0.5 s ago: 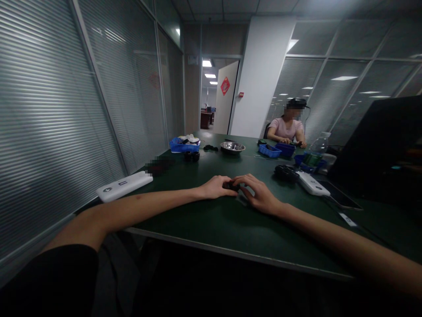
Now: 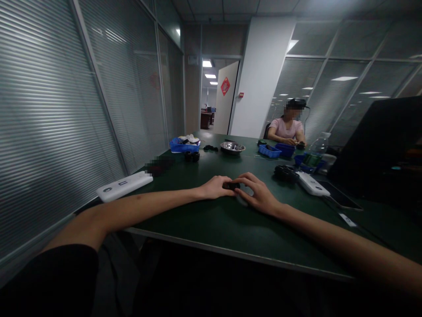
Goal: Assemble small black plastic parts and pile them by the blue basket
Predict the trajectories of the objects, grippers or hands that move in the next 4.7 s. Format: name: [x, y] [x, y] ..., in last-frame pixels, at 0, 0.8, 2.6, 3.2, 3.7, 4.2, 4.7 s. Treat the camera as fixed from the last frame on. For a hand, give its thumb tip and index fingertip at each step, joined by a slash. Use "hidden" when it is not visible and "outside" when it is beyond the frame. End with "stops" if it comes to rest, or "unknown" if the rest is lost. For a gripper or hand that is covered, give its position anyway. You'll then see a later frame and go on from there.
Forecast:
left hand: [238, 195]/[235, 189] [238, 195]/[236, 189] [173, 165]/[166, 155] [174, 165]/[168, 156] [178, 152]/[172, 146] [239, 203]/[240, 187] [239, 196]/[234, 191]

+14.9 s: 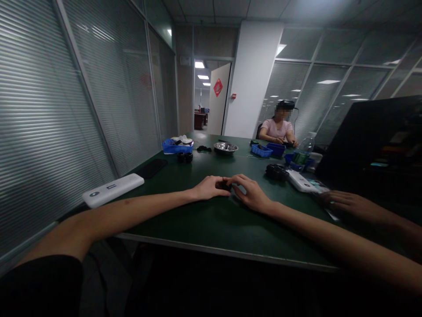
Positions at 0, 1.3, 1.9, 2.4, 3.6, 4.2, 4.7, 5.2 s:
black smartphone: [151, 168] [151, 168] [151, 168] [153, 163] [179, 152] [182, 154] [169, 150] hidden
right hand: [235, 187]/[227, 185] [235, 188]/[226, 188] [229, 191]/[225, 182] [229, 194]/[224, 184] stops

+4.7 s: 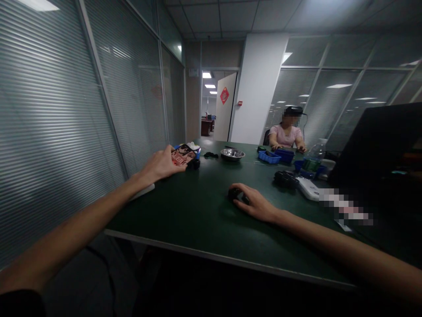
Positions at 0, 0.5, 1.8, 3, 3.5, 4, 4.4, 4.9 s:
black smartphone: [180, 158] hidden [161, 174] stops
right hand: [237, 202]/[230, 190] [237, 201]/[230, 190] [239, 197]/[232, 193] [243, 194]/[235, 191] [238, 195]/[233, 189] [242, 195]/[235, 192] [241, 195]/[234, 191] [238, 197]/[233, 190]

